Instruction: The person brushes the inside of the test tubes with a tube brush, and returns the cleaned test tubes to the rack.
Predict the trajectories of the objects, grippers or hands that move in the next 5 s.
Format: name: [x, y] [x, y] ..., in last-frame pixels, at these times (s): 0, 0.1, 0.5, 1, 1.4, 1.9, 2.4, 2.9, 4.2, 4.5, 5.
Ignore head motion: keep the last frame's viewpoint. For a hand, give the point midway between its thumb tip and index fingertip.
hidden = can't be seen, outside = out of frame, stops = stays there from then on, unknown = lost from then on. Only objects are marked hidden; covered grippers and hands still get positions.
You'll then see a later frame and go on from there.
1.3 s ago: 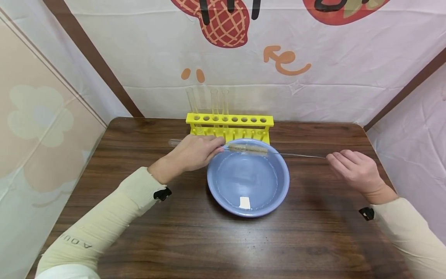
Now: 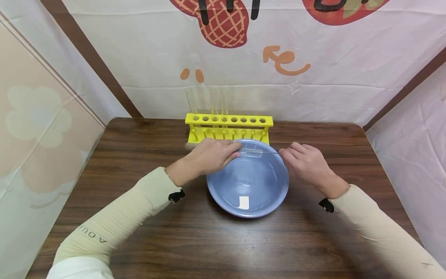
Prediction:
wire test tube brush: [237, 150] [237, 149] [237, 148] [237, 149] [242, 149] [252, 148] [262, 151] [268, 143] [277, 149] [278, 150] [283, 150]
clear glass test tube: [224, 150] [223, 149] [224, 147] [224, 147] [220, 146] [217, 146] [215, 148] [216, 142] [209, 147] stops
left hand: [229, 154] [229, 153] [230, 151] [228, 152] [223, 152] [221, 151] [219, 153] [220, 147] [212, 151] stops
right hand: [275, 152] [272, 152] [274, 158] [276, 159] [283, 155] [294, 155] [305, 156] [309, 144] [320, 152] [322, 153] [328, 152]

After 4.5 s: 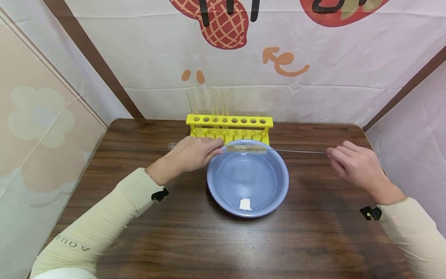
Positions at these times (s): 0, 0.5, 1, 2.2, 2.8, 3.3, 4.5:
wire test tube brush: [277, 150] [281, 150] [286, 150] [288, 164] [287, 165] stops
clear glass test tube: [208, 147] [207, 147] [208, 147] [192, 118] [192, 105] [193, 99] [200, 103]
left hand: [211, 152] [210, 152] [210, 152] [188, 117] [189, 105] [190, 97] [195, 108]
right hand: [321, 153] [327, 152] [332, 151] [325, 168] [321, 171] [319, 171] [317, 172]

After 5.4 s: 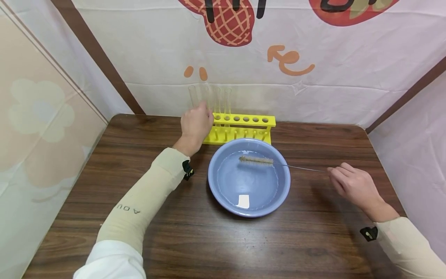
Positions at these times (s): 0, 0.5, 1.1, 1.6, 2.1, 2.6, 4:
clear glass test tube: [217, 111] [217, 111] [217, 111] [215, 103] [212, 95] [208, 94] [208, 133]
left hand: [199, 112] [207, 111] [208, 113] [208, 104] [205, 97] [205, 95] [208, 135]

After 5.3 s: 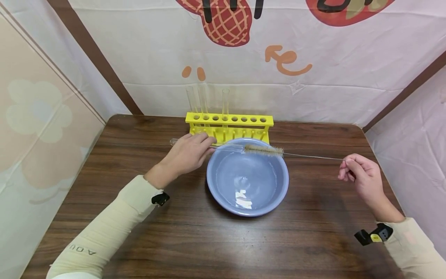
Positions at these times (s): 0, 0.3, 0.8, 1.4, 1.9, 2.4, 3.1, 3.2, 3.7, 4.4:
wire test tube brush: [295, 155] [294, 154] [289, 152] [279, 150] [267, 149] [242, 149] [241, 150] [241, 151] [242, 149] [257, 152]
clear glass test tube: [208, 145] [210, 145] [212, 144] [212, 144] [215, 143] [226, 146] [229, 147] [229, 148] [226, 146] [219, 146]
left hand: [206, 147] [208, 146] [211, 144] [215, 147] [217, 145] [228, 149] [230, 150] [230, 152] [227, 151] [220, 151]
right hand: [335, 164] [332, 164] [325, 161] [316, 158] [303, 155] [278, 157] [278, 164] [279, 164] [280, 160] [296, 161]

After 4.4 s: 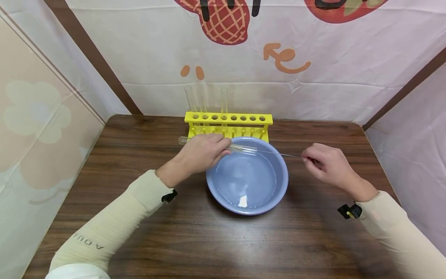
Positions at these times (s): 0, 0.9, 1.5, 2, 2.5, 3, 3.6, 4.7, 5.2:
wire test tube brush: [256, 150] [271, 151] [278, 153] [283, 153] [287, 153] stops
clear glass test tube: [218, 145] [212, 145] stops
right hand: [296, 159] [312, 158] [321, 158] [328, 156] [334, 157] [337, 157] [337, 158] [328, 165] [333, 165]

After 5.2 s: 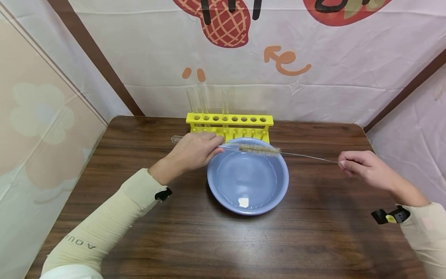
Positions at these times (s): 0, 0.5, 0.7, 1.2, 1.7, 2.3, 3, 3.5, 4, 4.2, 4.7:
wire test tube brush: [291, 154] [283, 153] [279, 151] [268, 149] [260, 149] [246, 149] [234, 146] stops
clear glass test tube: [210, 144] [214, 146] [214, 144] [214, 143] [215, 144] [218, 145] stops
left hand: [212, 149] [216, 150] [217, 149] [217, 148] [218, 149] stops
right hand: [333, 167] [324, 163] [319, 162] [308, 161] [300, 160] [286, 159] [270, 157] [270, 157] [277, 155] stops

